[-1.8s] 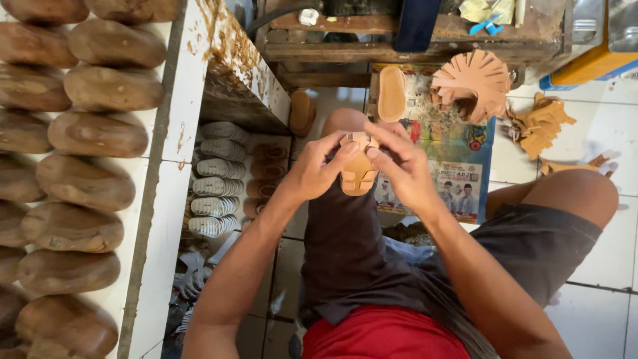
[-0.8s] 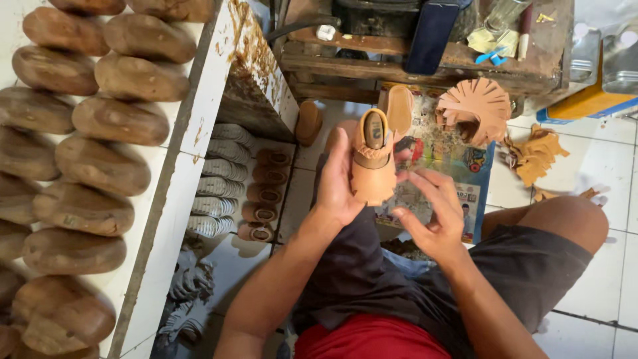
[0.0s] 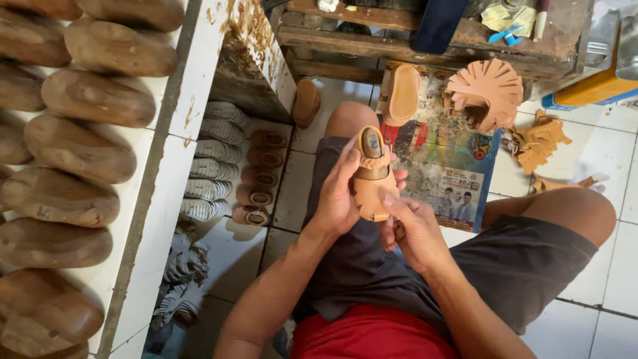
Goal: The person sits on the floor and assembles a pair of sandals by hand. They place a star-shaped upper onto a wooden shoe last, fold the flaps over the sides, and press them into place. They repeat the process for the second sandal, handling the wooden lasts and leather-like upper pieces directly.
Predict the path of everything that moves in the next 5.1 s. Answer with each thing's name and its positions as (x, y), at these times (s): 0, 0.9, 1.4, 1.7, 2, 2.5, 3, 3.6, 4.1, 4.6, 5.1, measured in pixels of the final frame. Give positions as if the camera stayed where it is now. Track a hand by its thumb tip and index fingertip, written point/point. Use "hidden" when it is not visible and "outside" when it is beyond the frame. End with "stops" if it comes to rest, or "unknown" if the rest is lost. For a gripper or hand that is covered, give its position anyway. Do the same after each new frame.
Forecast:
assembled tan sandal on a last: (374, 175) hidden hidden hidden hidden (257, 269) stops
light brown wooden shoe last: hidden outside outside outside outside (1, 307) (305, 257) (436, 216) (454, 201) (445, 203) (441, 198)
darker brown wooden shoe last: hidden hidden hidden outside outside outside outside (401, 240) (457, 201) stops
tan oval insole: (404, 92) (404, 92) (404, 92) (404, 92) (404, 92) (404, 92) (404, 92) (404, 92) (404, 92) (438, 143) (396, 183)
left hand: (352, 153)/(374, 134) (214, 226)/(217, 227) (220, 256)/(219, 258) (259, 276)/(255, 265) outside/(239, 316) outside outside (395, 255)/(399, 239) (469, 173)/(471, 158) (455, 144)/(466, 143) (403, 171)/(405, 159)
right hand: (390, 198)/(388, 217) (469, 193)/(451, 198) (431, 250)/(434, 248) (428, 251)/(428, 237) (404, 235)/(403, 222) (359, 226)/(350, 219) (295, 332)/(265, 330) (447, 224)/(459, 200) (457, 220)/(486, 196) (460, 221)/(488, 193) (475, 217)/(481, 195)

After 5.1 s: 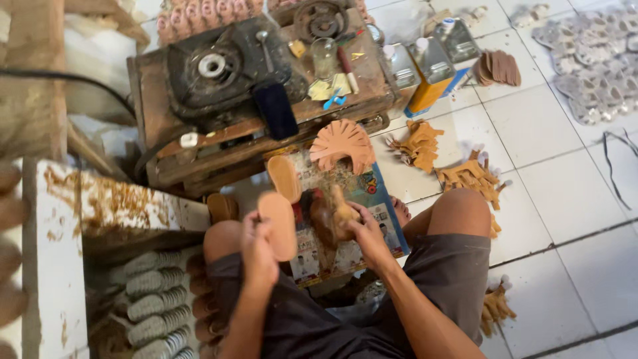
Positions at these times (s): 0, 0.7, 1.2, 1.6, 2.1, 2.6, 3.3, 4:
light brown wooden shoe last: (342, 212) (348, 240) (348, 249) (350, 273) (402, 324) (361, 261) (327, 245) (346, 242)
tan oval insole: (277, 226) (337, 206) (338, 211) (372, 268) (398, 277) (353, 219) hidden hidden
left hand: (266, 217)/(267, 206) (369, 278)/(319, 219) (368, 288)/(322, 229) (356, 293)/(328, 243) outside/(388, 282) (377, 304)/(331, 235) (334, 260)/(301, 224) (352, 247)/(330, 222)
right hand: (343, 221)/(343, 199) (363, 271)/(376, 242) (362, 275)/(373, 247) (397, 253)/(365, 254) (418, 296)/(390, 291) (378, 292)/(389, 258) (361, 264)/(358, 228) (333, 145)/(335, 140)

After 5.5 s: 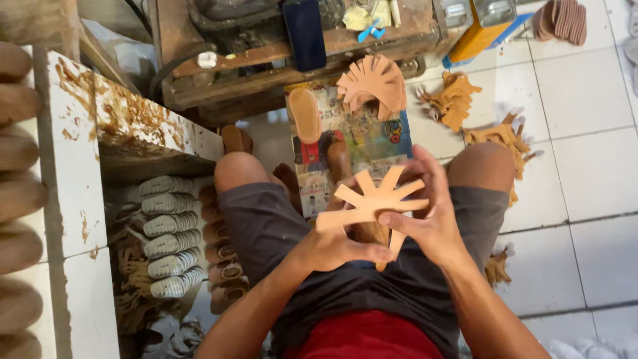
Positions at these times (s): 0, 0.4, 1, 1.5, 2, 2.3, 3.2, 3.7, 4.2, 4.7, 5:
light brown wooden shoe last: (372, 234) (377, 263) (368, 338) (361, 355) outside outside outside outside outside outside outside
star-shaped tan leather upper: (373, 203) (376, 238) (363, 309) (359, 329) (364, 319) (364, 318) (361, 318) (358, 318) (357, 318) (348, 337) (336, 343)
left hand: (383, 257)/(371, 184) (387, 286)/(383, 211) outside/(364, 276) outside/(360, 300) (355, 334)/(356, 307) (355, 332)/(355, 304) (358, 337)/(356, 305) (354, 338)/(353, 305) (355, 340)/(353, 308) outside/(335, 321) outside/(321, 321)
right hand: (382, 217)/(410, 155) (380, 240)/(377, 218) (371, 312)/(364, 281) (367, 338)/(362, 310) (370, 338)/(366, 315) (373, 336)/(360, 312) (368, 336)/(365, 319) (365, 339)/(362, 320) (368, 342)/(359, 321) (371, 357)/(366, 294) (373, 353)/(368, 350)

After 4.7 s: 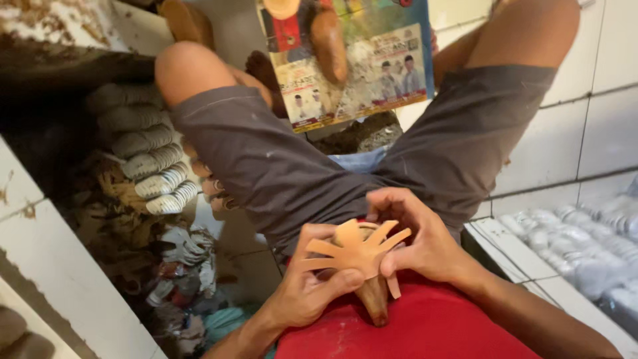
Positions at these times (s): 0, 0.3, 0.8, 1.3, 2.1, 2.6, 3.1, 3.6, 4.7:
light brown wooden shoe last: (371, 287) (361, 293) (345, 298) (347, 301) (341, 311) (336, 314) (344, 322) (388, 309) (386, 274)
tan oval insole: hidden hidden (343, 240) (343, 243) (330, 252) (325, 256) (329, 261) hidden hidden
star-shaped tan leather upper: (357, 255) (341, 260) (338, 271) (336, 271) (328, 284) (326, 289) (328, 295) (379, 268) (401, 232)
left hand: (355, 277)/(340, 237) (340, 278)/(325, 239) (326, 280)/(316, 244) (324, 286)/(319, 246) (313, 298)/(309, 255) (308, 305)/(309, 266) (320, 313)/(325, 269) (376, 296)/(369, 252) (361, 232)/(370, 233)
right hand: (381, 269)/(372, 206) (381, 260)/(375, 256) (406, 294)/(399, 287) (384, 264)/(374, 268) (370, 271)/(359, 271) (365, 278)/(364, 279) (359, 286)/(360, 282) (388, 296)/(371, 243) (415, 250)/(396, 207)

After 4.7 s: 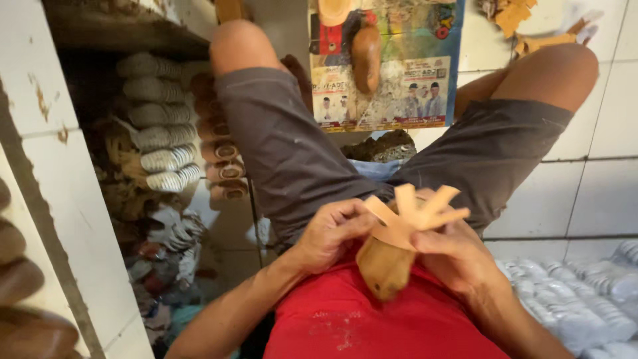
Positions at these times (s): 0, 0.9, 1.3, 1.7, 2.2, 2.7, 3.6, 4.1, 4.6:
light brown wooden shoe last: (385, 264) (371, 261) (404, 285) (428, 315) (412, 294) (388, 287) (389, 298) stops
tan oval insole: hidden hidden hidden (444, 315) (421, 261) hidden hidden hidden hidden
star-shaped tan leather upper: (407, 225) (377, 221) (426, 260) (413, 315) (415, 293) (401, 260) (401, 275) stops
left hand: (367, 220)/(375, 223) (352, 220)/(366, 219) (390, 246)/(394, 250) (401, 300)/(425, 269) (401, 301)/(412, 233) (392, 261)/(387, 232) (390, 283)/(388, 250) (394, 286)/(389, 253) (394, 293)/(391, 257)
right hand: (420, 241)/(404, 204) (398, 239)/(388, 208) (447, 271)/(427, 235) (451, 335)/(446, 307) (430, 302)/(421, 217) (425, 253)/(420, 227) (412, 240)/(406, 232) (422, 256)/(414, 237) (425, 260)/(413, 250)

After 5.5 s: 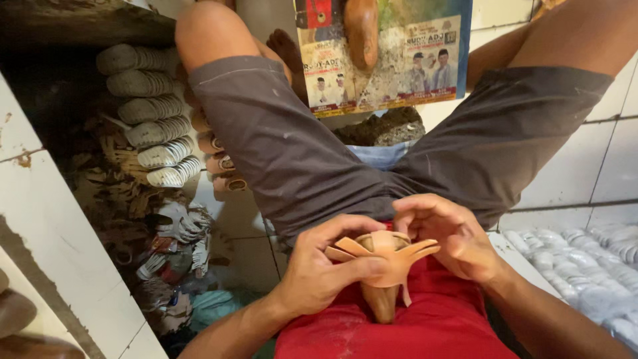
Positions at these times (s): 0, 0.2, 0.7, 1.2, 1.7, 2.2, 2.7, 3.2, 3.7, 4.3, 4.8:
light brown wooden shoe last: (381, 287) (374, 287) (371, 291) (381, 309) (378, 289) (385, 300) (397, 291) (402, 291) (407, 288) (396, 296) (401, 287)
star-shaped tan leather upper: (389, 263) (374, 262) (367, 269) (379, 290) (382, 264) (388, 279) (407, 265) (418, 265) (422, 265) (405, 274) (410, 264)
left hand: (379, 266)/(380, 231) (360, 260)/(360, 232) (350, 269)/(352, 240) (372, 306)/(373, 260) (372, 265)/(373, 232) (382, 290)/(383, 248) (404, 277)/(376, 198) (395, 243)/(401, 246) (402, 249)/(417, 199) (384, 254)/(388, 256) (398, 261)/(408, 236)
right hand: (452, 241)/(398, 211) (407, 247)/(392, 228) (392, 243)/(385, 245) (404, 274)/(326, 207) (410, 232)/(405, 230) (404, 256)/(397, 255) (426, 264)/(429, 174) (447, 276)/(438, 174) (444, 279)/(445, 175) (421, 292)/(436, 177) (424, 288)/(453, 181)

